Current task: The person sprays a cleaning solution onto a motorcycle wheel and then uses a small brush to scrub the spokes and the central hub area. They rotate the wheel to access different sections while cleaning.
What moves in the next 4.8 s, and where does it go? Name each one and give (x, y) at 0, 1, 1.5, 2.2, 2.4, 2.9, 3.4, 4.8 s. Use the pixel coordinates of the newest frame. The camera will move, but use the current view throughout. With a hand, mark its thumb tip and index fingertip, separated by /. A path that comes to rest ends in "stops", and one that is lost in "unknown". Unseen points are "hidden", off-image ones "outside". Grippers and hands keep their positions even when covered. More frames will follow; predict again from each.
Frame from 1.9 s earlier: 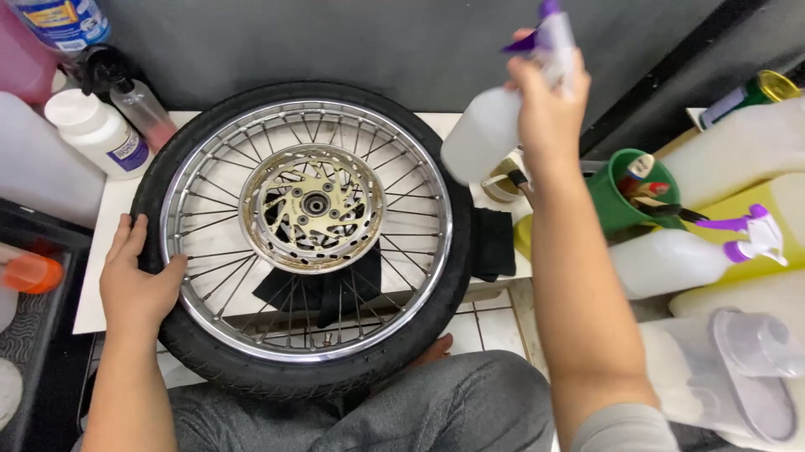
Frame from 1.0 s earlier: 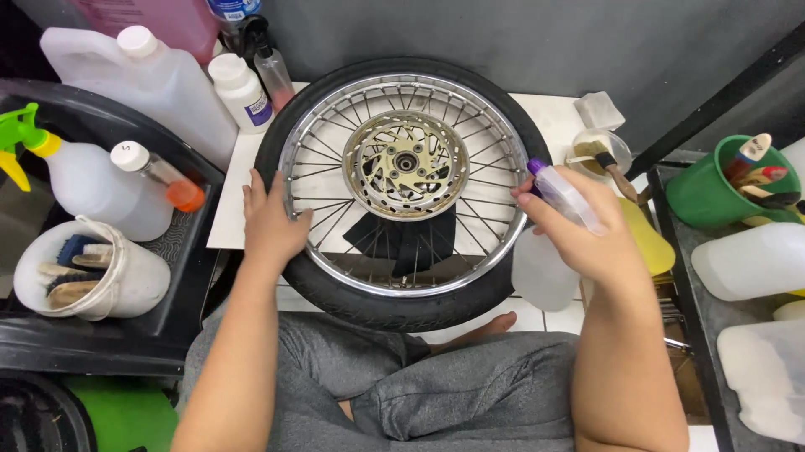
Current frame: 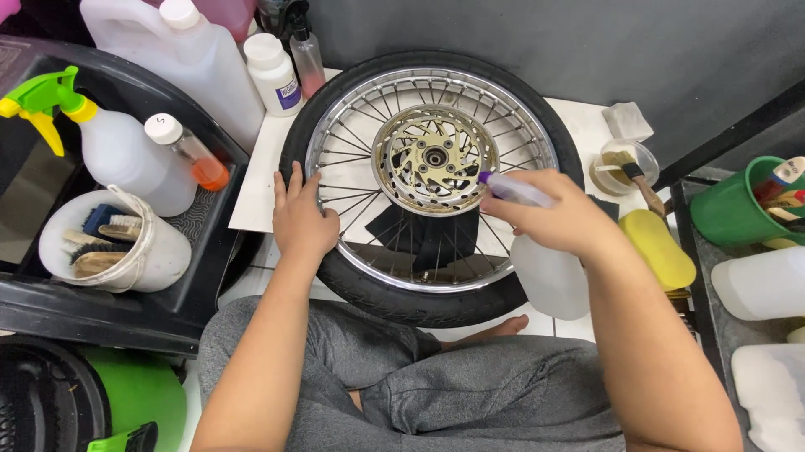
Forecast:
translucent spray bottle with purple nozzle: (545, 257) (571, 283) (563, 267) (550, 244) (551, 241) (553, 243) (565, 253) (552, 289)
right hand: (482, 207)/(488, 210) (525, 223)/(530, 245) (506, 204)/(520, 223) (492, 190)/(512, 209) (487, 179)/(505, 197) (492, 188)/(508, 203) (511, 193)/(525, 212) (507, 241)/(513, 245)

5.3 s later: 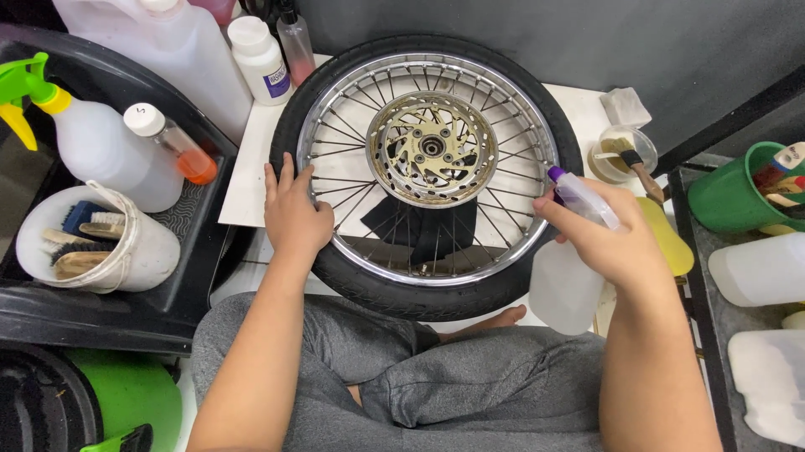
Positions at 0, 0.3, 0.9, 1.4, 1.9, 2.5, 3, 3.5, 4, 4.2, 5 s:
spoked motorcycle wheel with black tire: (430, 158) (429, 159) (423, 160) (412, 166) (401, 171) (408, 167) (411, 165) (414, 164) (415, 164) stops
translucent spray bottle with purple nozzle: (569, 269) (575, 271) (640, 165) (639, 68) (601, 83) (610, 89) stops
small white toothbrush: (605, 154) (605, 154) (605, 154) (605, 154) (605, 154) (605, 154) (605, 154) (630, 153) (687, 148) (713, 128) (671, 136)
right hand: (539, 202)/(544, 216) (550, 201)/(551, 209) (674, 85)/(674, 75) outside (637, 11)/(646, 10) (652, 120)/(660, 106) (630, 182)/(625, 145) (648, 144)/(635, 150) (699, 150)/(698, 148) (701, 152)/(706, 154) (659, 161)/(664, 145)

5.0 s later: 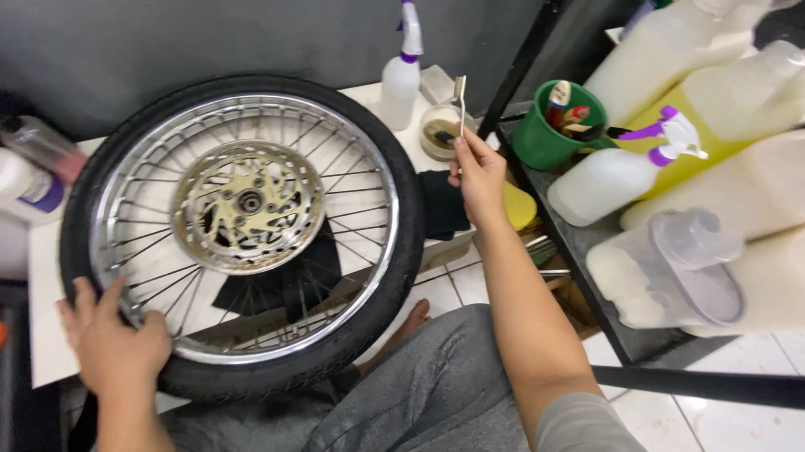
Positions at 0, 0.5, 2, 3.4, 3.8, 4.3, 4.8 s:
small white toothbrush: (462, 110) (355, 146) (274, 254) (266, 266) (259, 261) (260, 268) (262, 259)
left hand: (150, 315)/(122, 277) (153, 314)/(122, 279) (141, 321)/(119, 286) (145, 320)/(121, 287) (142, 322)/(121, 288) (141, 323)/(117, 287) (142, 328)/(114, 294)
right hand: (457, 139)/(459, 121) (373, 174)/(370, 154) (304, 264)/(288, 256) (298, 277)/(279, 270) (297, 274)/(279, 267) (290, 277)/(272, 270) (291, 269)/(278, 262)

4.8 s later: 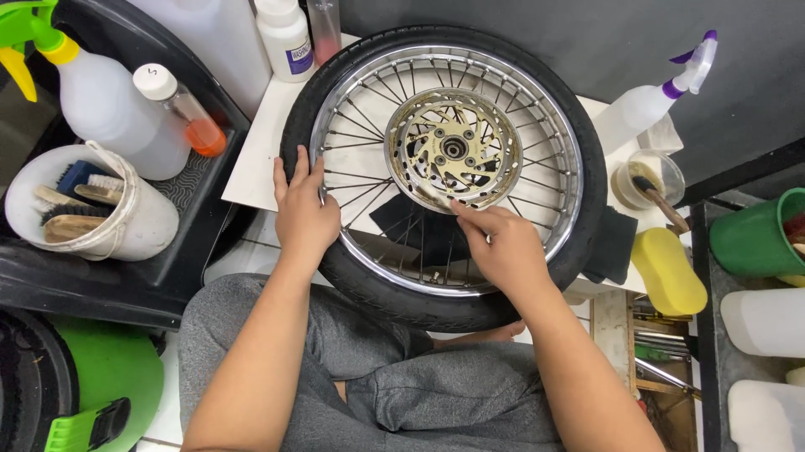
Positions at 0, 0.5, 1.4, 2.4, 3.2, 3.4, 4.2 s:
left hand: (327, 201)/(320, 162) (331, 216)/(318, 179) (404, 326)/(383, 270) (432, 331)/(406, 278) (438, 333)/(432, 281) (441, 336)/(432, 282) (414, 324)/(408, 278)

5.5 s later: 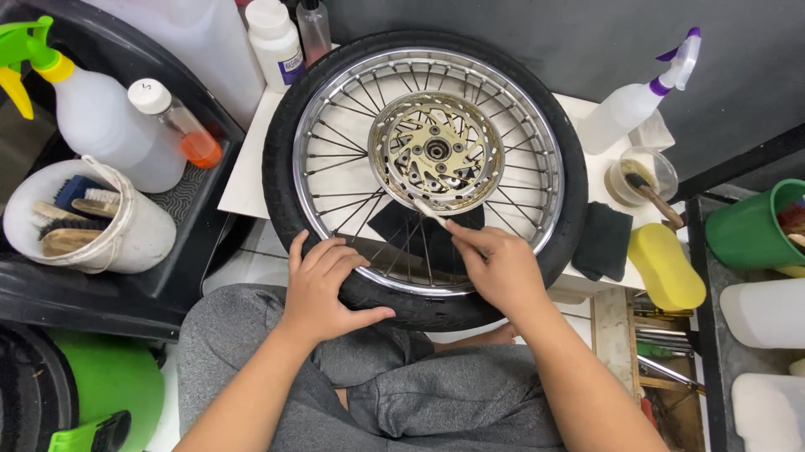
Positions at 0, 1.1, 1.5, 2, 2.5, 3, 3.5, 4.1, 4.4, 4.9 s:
small white toothbrush: (435, 217) (444, 212) (452, 208) (451, 212) (459, 212) (464, 208) (462, 213) stops
left hand: (396, 311)/(367, 267) (388, 318)/(372, 257) (377, 310)/(348, 257) (393, 307)/(364, 262) (387, 325)/(364, 263) (398, 328)/(373, 268) (408, 327)/(380, 272) (390, 325)/(373, 252) (382, 319)/(360, 258) (393, 324)/(367, 265)
right hand: (459, 240)/(450, 225) (468, 235)/(457, 221) (473, 232)/(464, 218) (474, 235)/(464, 221) (479, 236)/(472, 222) stops

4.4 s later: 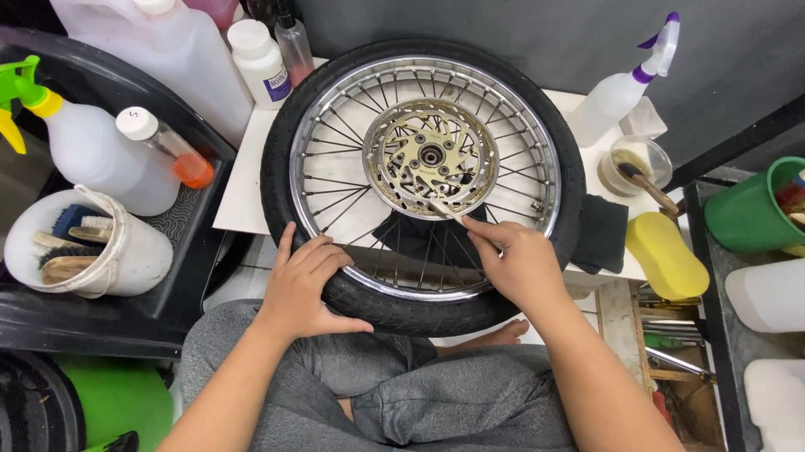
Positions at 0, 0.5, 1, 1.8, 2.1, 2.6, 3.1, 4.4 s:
left hand: (377, 326)/(352, 266) (388, 330)/(358, 273) (400, 331)/(367, 277) (432, 339)/(388, 285) (434, 349)/(394, 283) (372, 327)/(351, 268) (399, 333)/(371, 278) (434, 338)/(401, 287)

